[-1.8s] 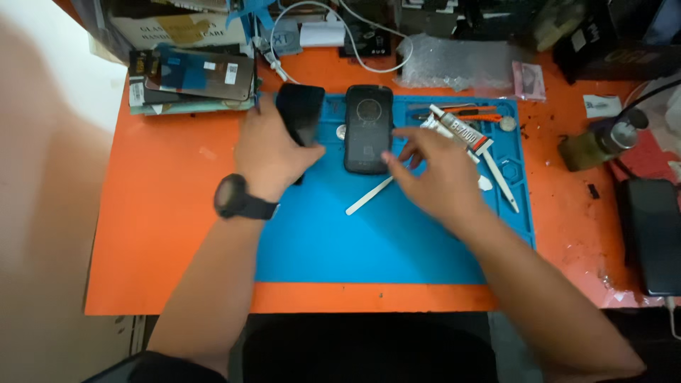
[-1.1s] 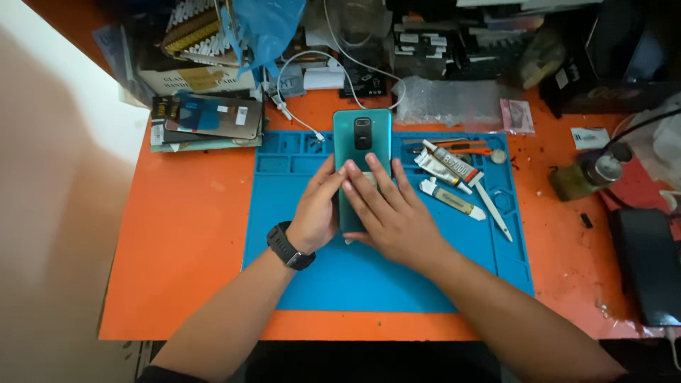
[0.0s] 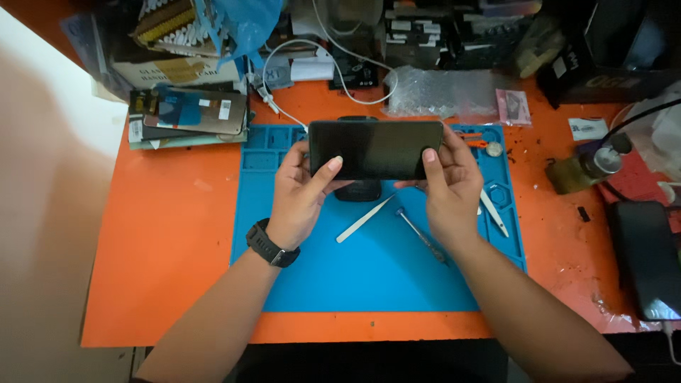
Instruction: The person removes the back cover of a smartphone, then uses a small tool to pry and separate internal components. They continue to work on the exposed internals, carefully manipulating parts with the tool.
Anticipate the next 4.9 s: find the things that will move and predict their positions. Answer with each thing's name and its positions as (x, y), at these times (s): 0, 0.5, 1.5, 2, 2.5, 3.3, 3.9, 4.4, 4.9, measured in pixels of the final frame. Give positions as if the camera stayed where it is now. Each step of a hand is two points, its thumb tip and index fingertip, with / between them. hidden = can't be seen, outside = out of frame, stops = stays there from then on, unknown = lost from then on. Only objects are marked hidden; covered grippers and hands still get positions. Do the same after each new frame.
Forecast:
teal smartphone: (376, 150) (380, 154) (332, 178) (332, 177) (324, 173) (326, 177) (325, 169) (329, 167) (306, 152)
left hand: (334, 162)/(328, 142) (332, 166)/(322, 137) (316, 149)/(316, 126) (315, 153)/(319, 128) (296, 150)/(301, 125) (296, 148)/(299, 124) (281, 146)/(351, 137) (333, 159)/(318, 132) (292, 136)/(294, 125)
right hand: (430, 154)/(434, 125) (433, 158)/(435, 132) (346, 242)/(342, 214) (339, 239)/(322, 201) (343, 238)/(330, 195) (343, 238)/(326, 225) (345, 238)/(339, 209) (350, 226)/(357, 169) (357, 208)/(360, 182)

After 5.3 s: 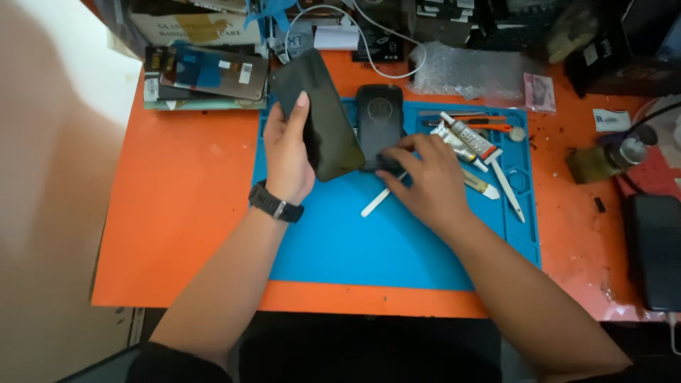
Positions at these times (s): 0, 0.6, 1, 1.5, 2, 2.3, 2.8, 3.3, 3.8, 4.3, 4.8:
teal smartphone: (317, 115) (375, 174) (382, 126) (319, 124) (325, 130) (327, 132) (329, 133) (346, 156) (352, 156) stops
metal tweezers: (381, 196) (381, 196) (381, 196) (387, 192) (419, 147) stops
left hand: (303, 93)/(301, 84) (393, 178)/(394, 155) (365, 138)/(358, 102) (307, 103)/(310, 95) (317, 109)/(319, 96) (316, 113)/(320, 101) (320, 110)/(324, 99) (354, 141)/(348, 116) (368, 143)/(357, 117) (366, 143)/(354, 117) (372, 144)/(355, 113)
right hand: (385, 174)/(386, 153) (394, 174)/(400, 147) (393, 177)/(424, 153) (388, 194)/(387, 190) (460, 149)/(452, 143) (465, 160)/(457, 153) (453, 162)/(448, 155) (397, 194)/(409, 184) (392, 200)/(406, 192) (392, 198)/(401, 189) (387, 196)/(398, 187)

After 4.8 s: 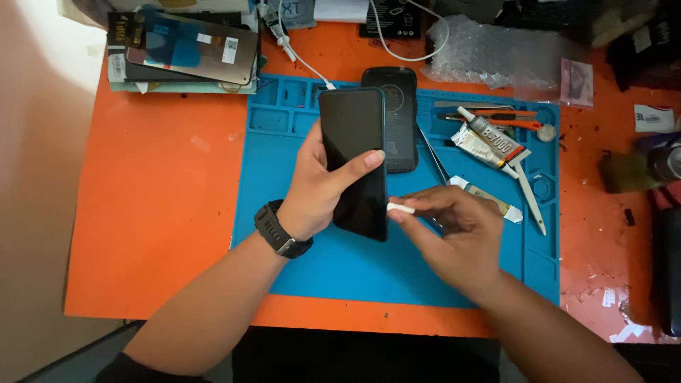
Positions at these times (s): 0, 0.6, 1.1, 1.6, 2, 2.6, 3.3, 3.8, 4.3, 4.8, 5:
teal smartphone: (354, 164) (334, 136) (342, 143) (353, 151) (352, 151) (350, 152) (313, 127) (320, 131) (328, 137) (343, 155) (342, 155)
white-handled SIM ejector pin: (400, 209) (444, 158) (450, 159) (457, 159) stops
SIM card tray: hidden hidden hidden hidden (397, 191) (394, 196) (374, 201) (382, 198) stops
flat metal pry tool: (486, 199) (486, 199) (486, 199) (486, 199) (486, 199) (486, 199) (486, 199) (479, 198) (451, 195) (416, 209) (415, 209)
left hand: (380, 154)/(360, 113) (348, 128)/(319, 88) (360, 137)/(327, 90) (379, 151)/(345, 96) (375, 151)/(344, 99) (373, 148)/(343, 97) (320, 112)/(296, 85) (329, 122)/(301, 83) (333, 129)/(318, 94) (362, 153)/(341, 106) (363, 153)/(342, 107)
right hand: (395, 213)/(408, 206) (444, 162)/(443, 163) (417, 187)/(416, 183) (402, 192)/(397, 196) (396, 194)/(400, 182) (405, 191)/(393, 185) (382, 199)/(387, 186) (475, 198)/(480, 179) (452, 192)/(425, 187) (400, 213)/(388, 206) (400, 213)/(389, 208)

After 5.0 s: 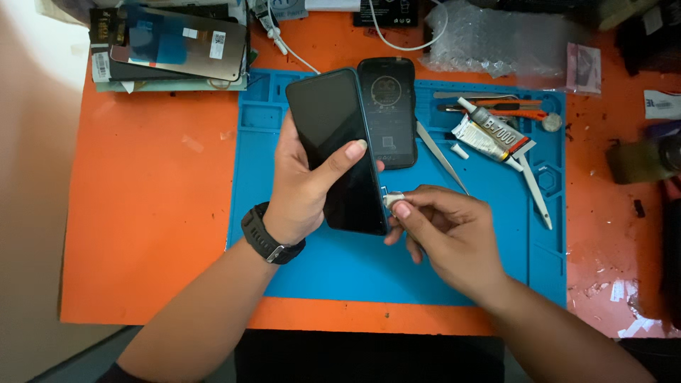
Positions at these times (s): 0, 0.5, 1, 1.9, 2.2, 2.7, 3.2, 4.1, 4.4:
teal smartphone: (337, 151) (334, 149) (339, 154) (345, 157) (356, 168) (396, 198) (400, 207) (370, 183) (369, 182)
flat metal pry tool: (415, 206) (410, 203) (412, 203) (420, 202) (423, 201) (457, 171) (474, 184) (437, 192) (437, 197)
left hand: (358, 148)/(335, 100) (359, 148)/(326, 97) (362, 147)/(332, 98) (370, 156)/(328, 101) (384, 168)/(348, 116) (419, 198)/(395, 144) (422, 197)/(415, 151) (386, 167)/(368, 125) (387, 170)/(359, 130)
right hand: (399, 211)/(388, 205) (395, 207)/(387, 207) (400, 206)/(391, 206) (400, 191)/(397, 201) (399, 187)/(400, 191) (442, 160)/(443, 179) (485, 149)/(460, 153) (420, 193)/(418, 188) (413, 190)/(421, 188)

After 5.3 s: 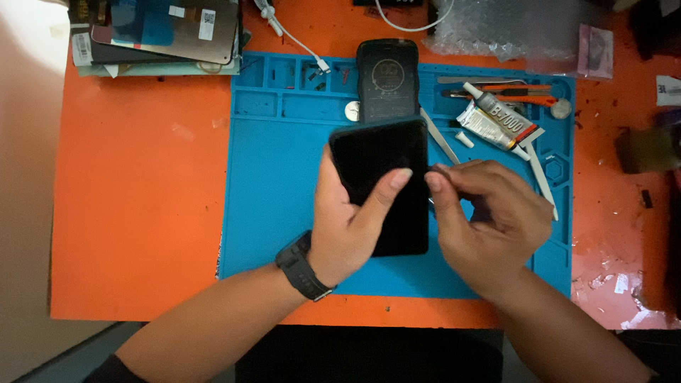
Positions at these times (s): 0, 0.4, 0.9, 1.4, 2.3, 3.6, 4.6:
teal smartphone: (383, 186) (406, 199) (408, 199) (401, 194) (379, 196) (362, 207) (376, 205)
flat metal pry tool: (453, 184) (480, 172) (490, 174) (493, 182) (453, 162) (459, 194) (450, 199)
left hand: (399, 176)/(374, 135) (427, 197)/(401, 143) (429, 202)/(408, 153) (416, 208)/(400, 149) (402, 188)/(384, 147) (383, 218)/(370, 181) (379, 236)/(384, 156)
right hand: (432, 170)/(438, 177) (463, 158)/(469, 167) (471, 159)/(485, 169) (460, 171)/(472, 171) (435, 163)/(426, 161) (427, 193)/(420, 208) (408, 202)/(415, 208)

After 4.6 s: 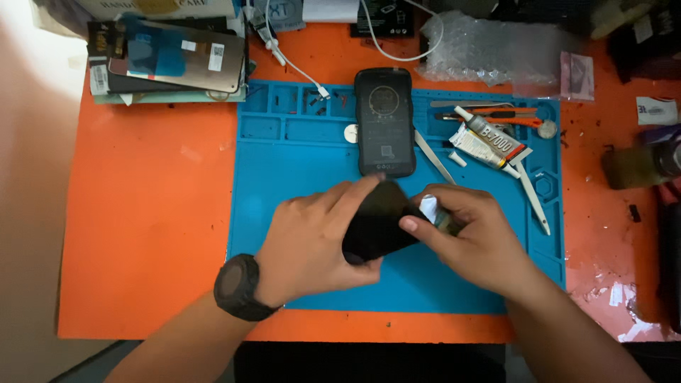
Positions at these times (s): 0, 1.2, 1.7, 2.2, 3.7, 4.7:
teal smartphone: (375, 223) (368, 220) (373, 229) (356, 242) (377, 243) (325, 200)
flat metal pry tool: (444, 217) (434, 208) (438, 216) (443, 227) (443, 234) (402, 238)
left hand: (377, 252)/(381, 177) (379, 239)/(377, 172) (381, 247)/(383, 187) (373, 266)/(382, 209) (366, 250)/(341, 183) (329, 177)/(319, 145)
right hand: (404, 220)/(411, 225) (412, 209)/(415, 203) (409, 207)/(417, 201) (407, 227)/(409, 221) (403, 257)/(413, 256) (385, 241)/(380, 227)

